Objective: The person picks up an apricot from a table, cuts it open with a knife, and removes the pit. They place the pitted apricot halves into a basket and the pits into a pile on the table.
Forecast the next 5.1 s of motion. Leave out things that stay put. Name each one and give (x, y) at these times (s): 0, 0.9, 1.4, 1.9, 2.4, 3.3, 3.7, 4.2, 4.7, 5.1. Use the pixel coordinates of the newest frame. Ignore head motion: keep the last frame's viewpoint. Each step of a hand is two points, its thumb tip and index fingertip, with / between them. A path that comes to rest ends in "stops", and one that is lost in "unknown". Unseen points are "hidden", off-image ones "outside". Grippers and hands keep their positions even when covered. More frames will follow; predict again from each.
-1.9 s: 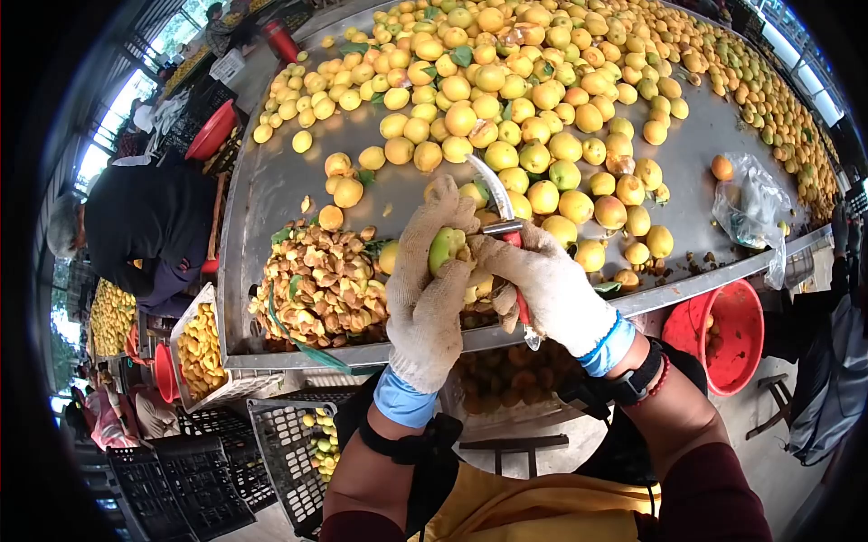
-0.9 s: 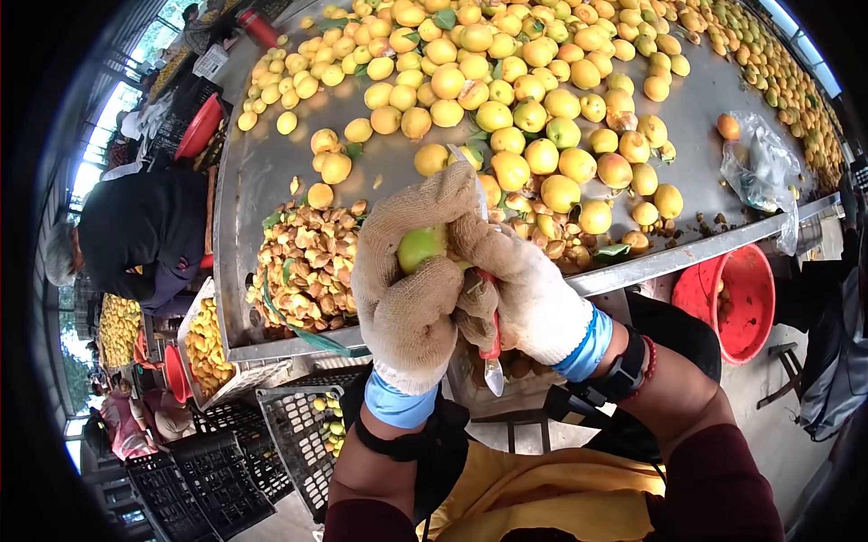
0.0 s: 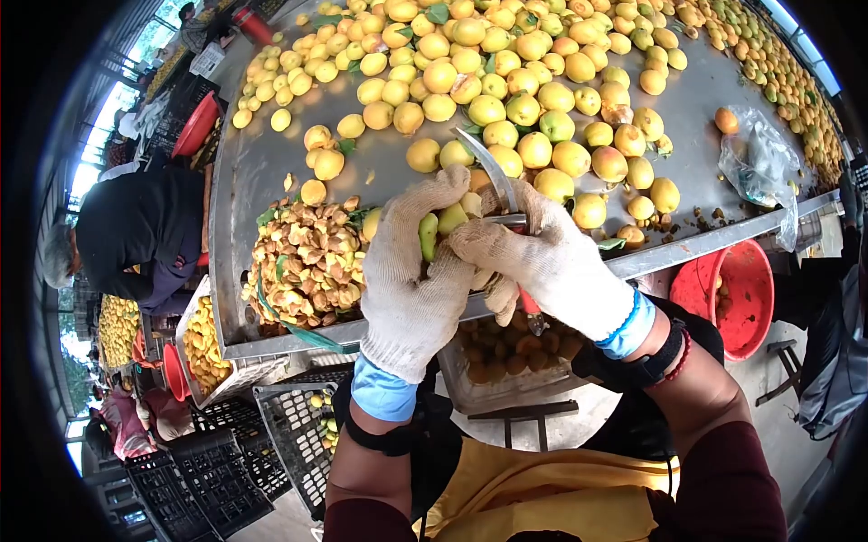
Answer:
red-handled curved knife: (515, 224) (507, 223) (515, 222) (510, 251) (529, 248) (540, 220) (519, 216) (532, 189) (631, 207) (688, 191)
green apricot: (445, 226) (434, 209) (430, 229) (437, 249) (447, 248) (438, 221) (455, 232) (390, 227) (544, 348) hidden
left hand: (456, 234)/(454, 183) (444, 210)/(456, 177) (414, 243)/(442, 161) (440, 247)/(455, 179) (454, 257)/(476, 190) (464, 236)/(454, 166) (487, 245)/(470, 188) (346, 206)/(401, 166) (560, 368)/(564, 317) (501, 175)/(472, 150)
right hand: (465, 230)/(468, 230) (456, 214)/(459, 211) (479, 238)/(469, 239) (471, 269)/(480, 288) (479, 264)/(487, 259) (504, 227)/(495, 256) (477, 213)/(467, 231) (501, 162)/(471, 174) (638, 127)/(611, 136) (681, 140)/(646, 148)

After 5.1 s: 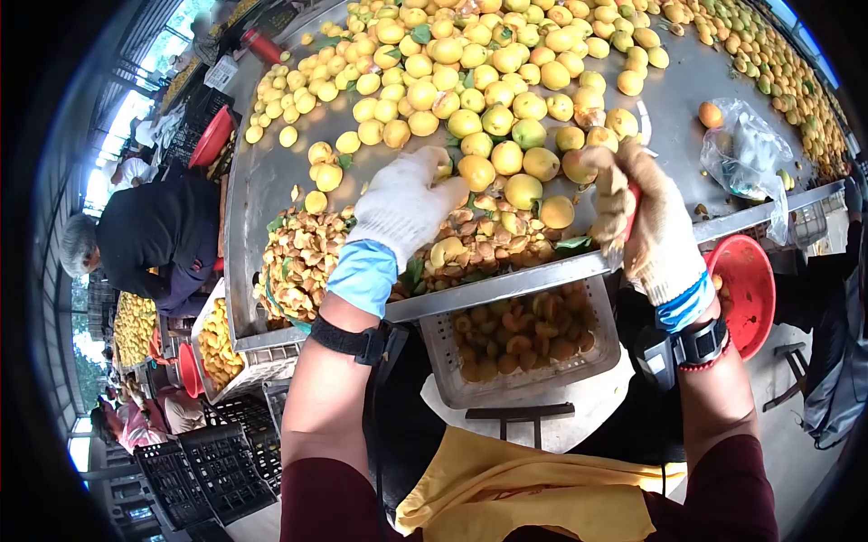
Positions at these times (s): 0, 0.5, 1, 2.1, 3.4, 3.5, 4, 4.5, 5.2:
red-handled curved knife: (635, 183) (576, 191) (475, 234) (425, 278) (422, 262) (423, 258) (432, 258) (430, 256) (437, 203)
yellow-orange apricot: (426, 195) (402, 199) (396, 247) (372, 249) (372, 226) (385, 229) (381, 224) (381, 232) (432, 240)
left hand: (461, 182)/(440, 161) (383, 194)/(410, 161) (342, 230)/(407, 198) (312, 253)/(384, 190) (356, 218)/(392, 199) (353, 220)/(399, 205) (353, 217)/(401, 204) (347, 219)/(392, 200) (445, 263)/(427, 212)
right hand: (624, 133)/(587, 145) (568, 196)/(549, 217) (468, 255)/(450, 268) (402, 300)/(413, 291) (404, 286)/(424, 289) (405, 287)/(423, 286) (420, 277)/(441, 270) (409, 275)/(432, 266) (410, 253)/(445, 233)

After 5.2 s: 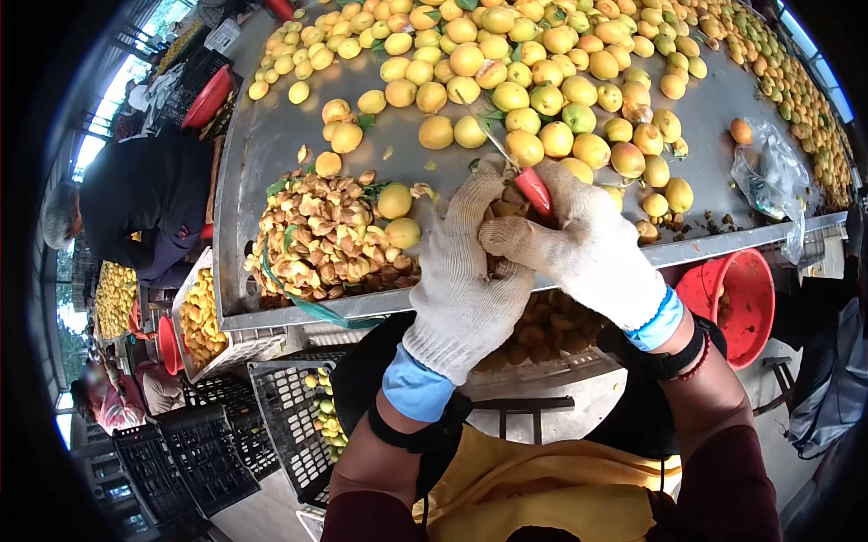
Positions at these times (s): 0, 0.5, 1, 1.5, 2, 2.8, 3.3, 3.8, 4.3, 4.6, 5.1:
red-handled curved knife: (521, 173) (527, 239) (684, 149) (652, 139) (585, 104) (612, 138) (570, 185) (564, 242) (549, 258) (532, 255) (559, 297)
yellow-orange apricot: (505, 217) (460, 247) (544, 270) (548, 272) (461, 184) hidden hidden hidden hidden hidden hidden
yellow-green apricot: (395, 201) (395, 201) (395, 201) (395, 201) (395, 201) (395, 201) (469, 169) (482, 193) (470, 206) (469, 207) (464, 241)
left hand: (510, 245)/(500, 183) (408, 199)/(463, 189) (488, 198)/(542, 228) (509, 200)/(534, 199) (406, 137)/(471, 151) (389, 190)/(370, 182) (493, 221)/(465, 119) (506, 236)/(478, 140) (502, 236)/(461, 155) (493, 228)/(463, 168) (509, 292)/(476, 178)
right hand: (488, 229)/(518, 210) (526, 272)/(535, 271) (665, 120)/(601, 159) (635, 112)/(581, 156) (536, 97)/(516, 125) (595, 144)/(576, 148) (570, 204)/(532, 228) (546, 268)/(559, 264) (519, 285)/(547, 285) (501, 281)/(522, 258) (524, 334)/(533, 315)

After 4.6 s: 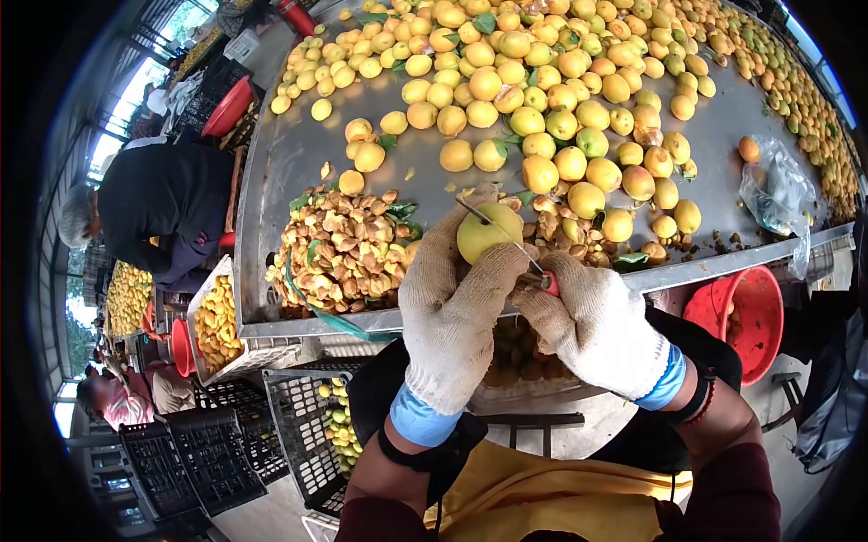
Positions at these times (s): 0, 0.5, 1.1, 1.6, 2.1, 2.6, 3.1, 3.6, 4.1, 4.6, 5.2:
red-handled curved knife: (545, 278) (569, 316) (523, 280) (517, 287) (539, 285) (540, 281) (539, 265) (536, 265) (541, 259) (523, 269) (518, 258)
yellow-green apricot: (490, 234) (486, 266) (475, 237) (483, 236) (489, 228) (494, 239) (496, 239) (495, 233) (512, 232) (502, 245) (486, 237)
left hand: (511, 254)/(484, 197) (524, 312)/(496, 208) (457, 240)/(483, 201) (419, 217)/(494, 195) (464, 217)/(498, 195) (475, 218)/(508, 197) (480, 228)/(506, 213) (526, 250)/(518, 210) (492, 223)/(527, 203) (476, 225)/(514, 211) (507, 218)/(509, 209)
right hand: (517, 301)/(536, 280) (536, 350)/(545, 333) (496, 314)/(507, 292) (496, 320)/(500, 323) (523, 309)/(518, 344) (522, 302)/(519, 304) (524, 280)/(525, 231) (516, 279)/(526, 224) (525, 279)/(537, 237) (514, 287)/(532, 248) (510, 285)/(515, 273)

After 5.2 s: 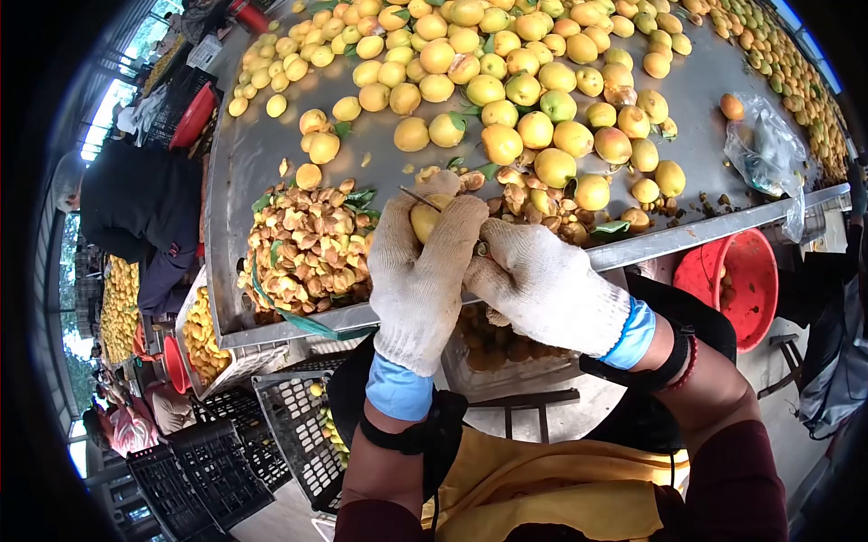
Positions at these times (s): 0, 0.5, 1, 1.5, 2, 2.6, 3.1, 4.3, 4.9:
red-handled curved knife: (477, 238) (464, 240) (541, 205) (550, 227) (662, 153) (655, 113) (644, 106) (592, 97) (646, 90)
yellow-green apricot: (434, 220) (433, 214) (434, 218) (415, 247) (497, 263) (518, 271) (523, 267) (520, 239) (490, 213)
left hand: (454, 196)/(459, 185) (372, 201)/(454, 164) (399, 210)/(428, 170) (369, 213)/(441, 189) (477, 230)/(478, 187) (499, 235)/(484, 187) (535, 246)/(513, 191) (526, 230)/(515, 168) (473, 164)/(499, 176)
right hand: (470, 269)/(478, 255) (439, 265)/(462, 270) (476, 262)/(493, 192) (528, 250)/(527, 258) (691, 70)/(635, 141) (640, 91)/(503, 101) (613, 68)/(538, 114) (581, 54)/(537, 107) (634, 12)/(597, 87)

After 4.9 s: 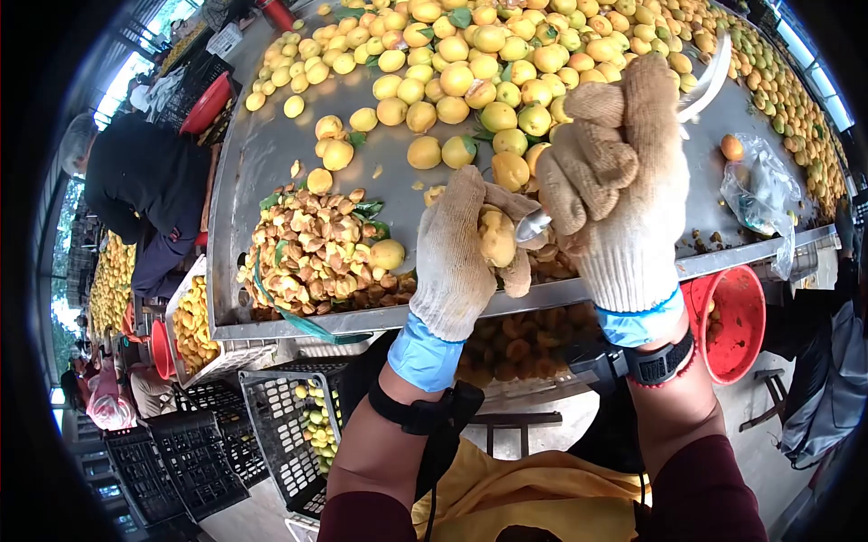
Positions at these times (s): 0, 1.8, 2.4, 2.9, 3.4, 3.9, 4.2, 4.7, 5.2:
red-handled curved knife: (648, 142) (596, 158) (612, 133) (590, 146) (483, 194) (476, 250) (488, 247) (484, 252) (615, 244)
yellow-green apricot: (496, 237) hidden (512, 245) (492, 214) (471, 250) (391, 254) (401, 289) (347, 277) (496, 298)
left hand: (486, 190)/(508, 204) (478, 218)/(470, 193) (481, 189)/(510, 196) (448, 168)/(497, 193) (435, 191)/(453, 183) (367, 219)/(404, 210) (366, 248)/(405, 222) (304, 256)/(344, 224) (471, 278)/(495, 276)
right hand: (647, 69)/(606, 137) (508, 137)/(505, 144) (587, 93)/(568, 154) (586, 97)/(548, 129) (466, 217)/(473, 179) (476, 272)/(467, 226) (484, 257)/(479, 224) (485, 274)/(486, 237) (597, 272)/(582, 263)

